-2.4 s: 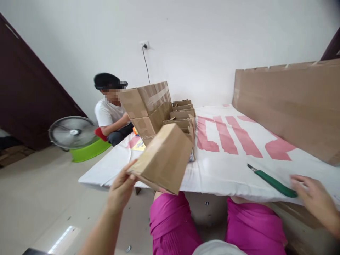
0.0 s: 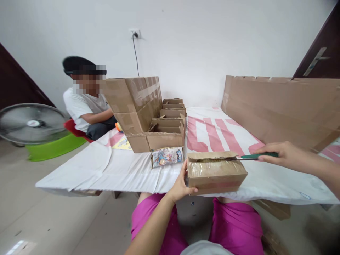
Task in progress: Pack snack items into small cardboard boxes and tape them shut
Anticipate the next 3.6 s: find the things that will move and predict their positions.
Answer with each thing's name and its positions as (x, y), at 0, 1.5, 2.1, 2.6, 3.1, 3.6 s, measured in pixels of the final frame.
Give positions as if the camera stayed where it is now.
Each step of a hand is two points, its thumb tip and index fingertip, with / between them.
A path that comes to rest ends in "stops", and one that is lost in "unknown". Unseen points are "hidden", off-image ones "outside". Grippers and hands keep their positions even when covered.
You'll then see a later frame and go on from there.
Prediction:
green utility knife: (258, 156) hidden hidden hidden (258, 177) hidden
right hand: (259, 156)/(254, 154) (220, 163)/(219, 167) (220, 161)/(215, 158) (216, 162)/(213, 161) (217, 166)/(215, 161) (226, 161)/(223, 158)

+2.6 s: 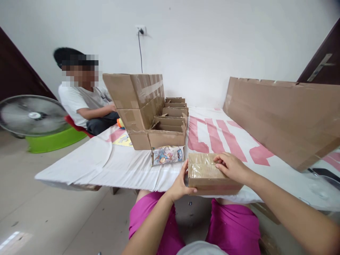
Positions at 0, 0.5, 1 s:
right hand: (217, 163)/(214, 162) (218, 167)/(216, 162) (227, 162)/(225, 160)

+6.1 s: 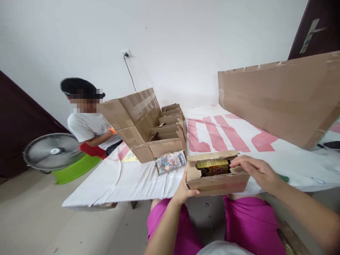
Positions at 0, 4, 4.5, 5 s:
small cardboard box: (217, 174) (166, 166) (167, 162) (169, 157)
yellow snack box: (214, 167) (238, 165) stops
left hand: (200, 193)/(195, 169) (160, 180)/(153, 172) (161, 175)/(154, 166) (165, 168)/(158, 161)
right hand: (244, 164)/(235, 167) (238, 173)/(249, 170) stops

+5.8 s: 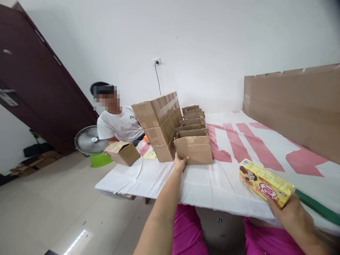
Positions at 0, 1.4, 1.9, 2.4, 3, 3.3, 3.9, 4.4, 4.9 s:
yellow snack box: (266, 183) (260, 166) (251, 158) (197, 163) (191, 165) (192, 164) (190, 163) (189, 158) (189, 158)
left hand: (189, 157)/(180, 149) (244, 166)/(239, 156) (233, 160)/(228, 153) (188, 165)/(183, 162) (184, 169)/(181, 166) (195, 178)/(196, 177) (194, 177)/(193, 173) (197, 177)/(194, 166) (195, 178)/(197, 171)
right hand: (266, 194)/(279, 194) (261, 172)/(266, 164) (248, 163)/(246, 157) (211, 173)/(212, 163) (209, 182)/(205, 170) (209, 181)/(206, 173) (209, 181)/(206, 177) stops

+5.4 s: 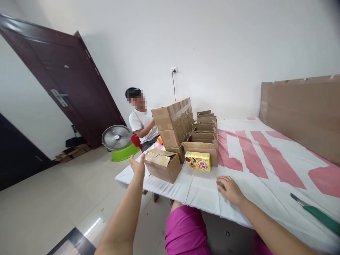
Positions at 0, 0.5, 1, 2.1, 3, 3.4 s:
green utility knife: (319, 215) (319, 215) (319, 215) (311, 185) (299, 192) (241, 182)
small taped cardboard box: (163, 165) (169, 173) (196, 184) (247, 196) stops
left hand: (144, 155)/(137, 155) (151, 170)/(147, 164) (181, 180)/(176, 177) (225, 197)/(219, 183) stops
right hand: (219, 186)/(216, 184) (219, 186)/(216, 180) (239, 233)/(228, 203) (323, 197)/(312, 184) (316, 202)/(305, 186) (249, 185)/(241, 178)

